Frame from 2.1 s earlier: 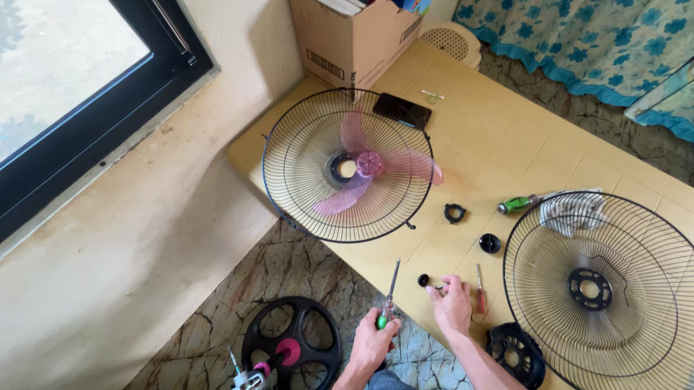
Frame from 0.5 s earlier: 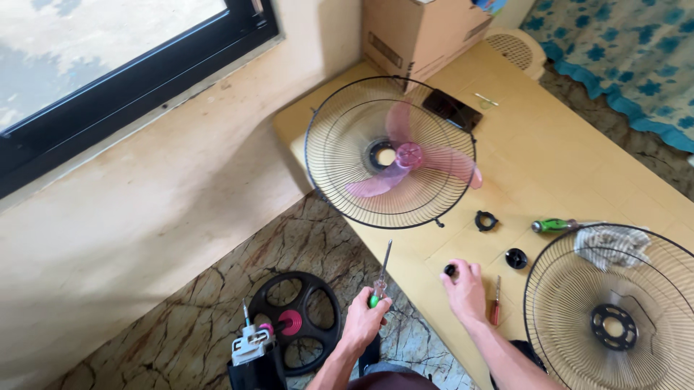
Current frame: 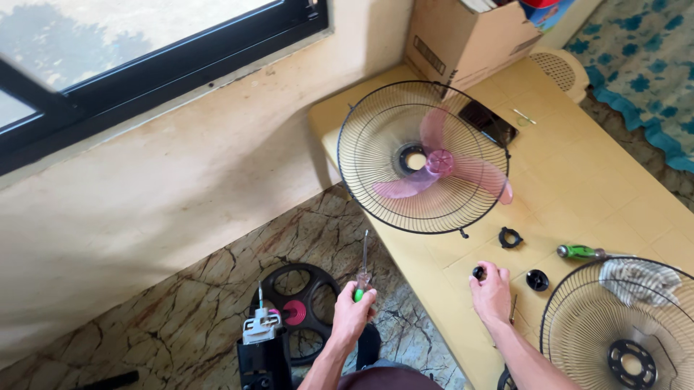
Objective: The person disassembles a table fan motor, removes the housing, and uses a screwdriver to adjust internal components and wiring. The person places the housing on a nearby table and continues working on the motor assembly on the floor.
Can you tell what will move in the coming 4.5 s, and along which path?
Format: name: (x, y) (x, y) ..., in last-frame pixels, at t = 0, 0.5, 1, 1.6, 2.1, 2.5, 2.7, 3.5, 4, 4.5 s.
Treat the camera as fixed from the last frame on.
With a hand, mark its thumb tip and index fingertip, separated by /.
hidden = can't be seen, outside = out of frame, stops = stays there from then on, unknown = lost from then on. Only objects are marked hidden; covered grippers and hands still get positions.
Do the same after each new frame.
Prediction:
green-handled screwdriver with long shaft: (362, 281) (343, 279) (333, 279) (334, 280) (335, 285) (332, 287) (328, 287) (315, 293) (294, 315) (287, 326)
left hand: (373, 292)/(371, 293) (357, 287)/(356, 288) (347, 287)/(346, 287) (346, 289)/(348, 291) (349, 292)/(350, 296) (344, 292)/(346, 295) (341, 291)/(343, 294) (320, 299)/(315, 286) (287, 336)/(283, 319) (260, 378)/(246, 366)
right hand: (471, 278)/(480, 262) (464, 277)/(491, 256) (438, 273)/(458, 253) (439, 278)/(447, 268) (438, 273)/(441, 274) (423, 280)/(426, 279) (416, 276)/(420, 277) (314, 286)/(315, 285) (288, 315)/(290, 313) (282, 338)/(287, 334)

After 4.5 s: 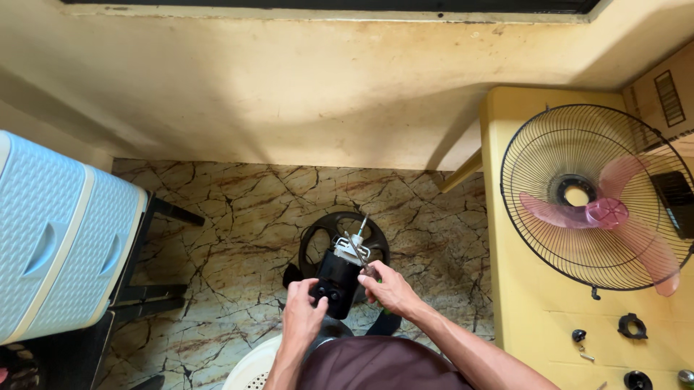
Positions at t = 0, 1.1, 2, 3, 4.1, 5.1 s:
green-handled screwdriver with long shaft: (369, 271) (372, 269) (383, 290) (391, 294) (382, 283) (373, 290)
left hand: (325, 298)/(316, 281) (337, 286)/(318, 261) (338, 294)/(319, 273) (338, 295)/(320, 276) (354, 310)/(314, 271) (332, 296)/(323, 288)
right hand: (362, 278)/(363, 277) (364, 278)/(372, 267) (373, 296)/(378, 290) (382, 301)/(387, 298) (373, 287)/(376, 277) (354, 290)/(361, 297)

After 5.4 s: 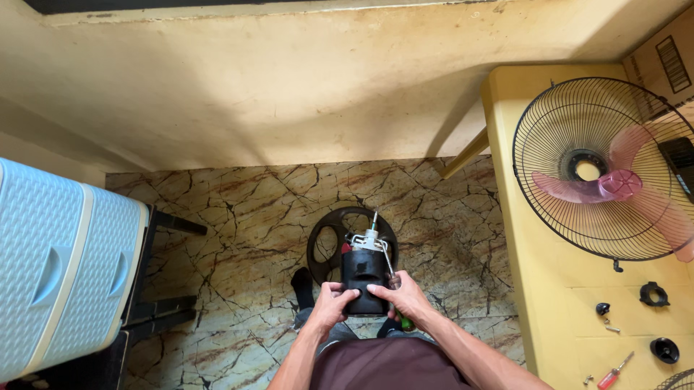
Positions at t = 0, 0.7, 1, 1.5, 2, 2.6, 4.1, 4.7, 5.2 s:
green-handled screwdriver with long shaft: (395, 283) (392, 285) (393, 282) (391, 279) (383, 278) (380, 275) (377, 280) (375, 285) (374, 293)
black motor housing: (364, 282) (363, 283) (363, 280) (362, 276) (354, 272) (348, 268) (349, 273) stops
left hand: (356, 291)/(342, 287) (354, 291)/(345, 282) (352, 290)/(346, 284) (351, 283)/(344, 276) (348, 276)/(338, 264) (336, 276)/(337, 248) (336, 281)/(339, 258) (333, 280)/(333, 261) (331, 282)/(333, 266)
right hand: (371, 287)/(387, 283) (371, 294)/(380, 286) (371, 290)/(381, 288) (370, 284)/(376, 283) (359, 281)/(368, 277) (354, 280)/(369, 267) (353, 284)/(372, 269) (353, 286)/(365, 276) (356, 288)/(363, 288)

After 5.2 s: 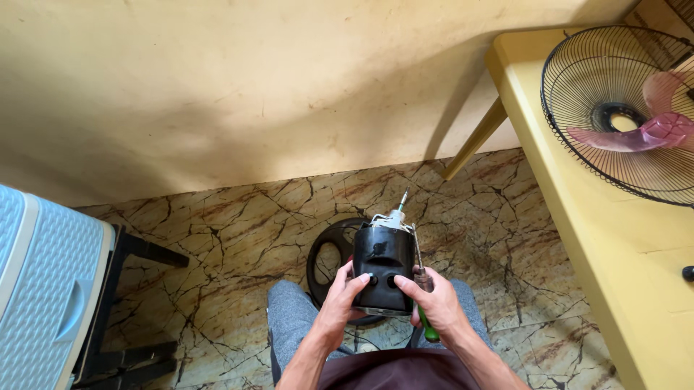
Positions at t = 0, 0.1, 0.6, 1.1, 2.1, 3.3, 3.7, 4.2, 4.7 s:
green-handled screwdriver with long shaft: (423, 284) (423, 286) (430, 287) (423, 291) (429, 307) (408, 304) (408, 295) (422, 316) (441, 295)
black motor housing: (383, 269) (384, 269) (382, 272) (385, 277) (387, 291) (332, 317) (344, 297) (367, 309) (387, 310)
left hand: (363, 276)/(360, 259) (365, 277)/(360, 260) (363, 268)/(368, 269) (367, 276)/(367, 267) (368, 289)/(364, 285) (302, 326)/(308, 302) (318, 312)/(315, 275) (337, 355)/(331, 274) (353, 346)/(359, 272)
right hand: (399, 279)/(404, 282) (399, 280)/(403, 284) (408, 277)/(408, 277) (402, 284)/(404, 282) (408, 298)/(408, 301) (393, 298)/(388, 289) (391, 292)/(384, 280) (432, 296)/(398, 284) (426, 315)/(424, 277)

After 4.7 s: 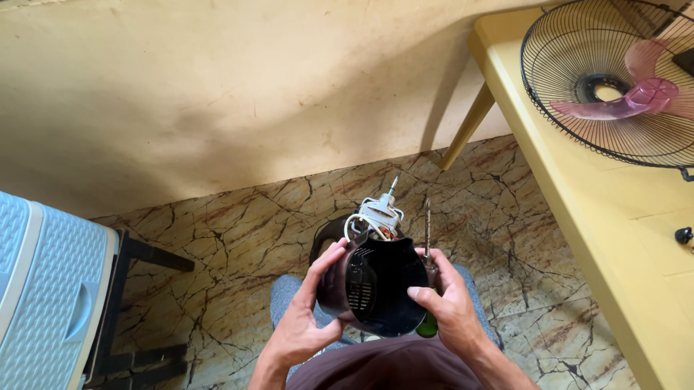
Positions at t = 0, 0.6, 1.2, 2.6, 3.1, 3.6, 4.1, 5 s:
green-handled screwdriver with long shaft: (427, 271) (458, 279) (553, 294) (660, 274) (693, 278) outside outside (690, 272)
black motor housing: (374, 286) (402, 273) (510, 257) (662, 217) (678, 213) (690, 211) (680, 199) (680, 199)
left hand: (341, 320)/(343, 250) (385, 306)/(373, 249) (525, 327)/(475, 230) (670, 257)/(688, 168) (693, 247)/outside outside (656, 252)/(656, 180) (533, 262)/(518, 216)
right hand: (413, 290)/(411, 256) (477, 262)/(445, 258) (559, 282)/(543, 263) (651, 274)/(654, 260) (683, 275)/(680, 270) outside/(685, 272) outside (663, 277)/(691, 272)

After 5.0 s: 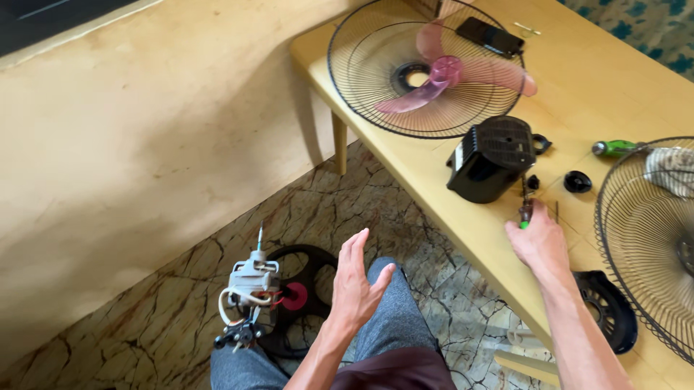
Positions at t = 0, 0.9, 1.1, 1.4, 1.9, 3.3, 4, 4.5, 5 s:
green-handled screwdriver with long shaft: (526, 210) (519, 204) (518, 211) (512, 230) (416, 274) (311, 292) (302, 293) (304, 290) (306, 288)
black wired switch assembly: (239, 335) (239, 335) (239, 335) (239, 335) (239, 335) (277, 313) (270, 318) (257, 327) (237, 320)
left hand: (391, 267)/(364, 229) (287, 324)/(272, 303) (278, 336)/(269, 319) (261, 339)/(260, 328) (204, 341)/(191, 332) (259, 321)/(264, 309) (257, 337)/(259, 322) (233, 330)/(238, 321) (218, 310)/(223, 300)
right hand: (509, 223)/(528, 209) (507, 220)/(539, 205) (509, 224)/(534, 215) (505, 246)/(518, 240) (401, 278)/(414, 270) (294, 297)/(301, 295) (289, 301)/(293, 297) (292, 298)/(296, 292) (294, 296)/(297, 291)

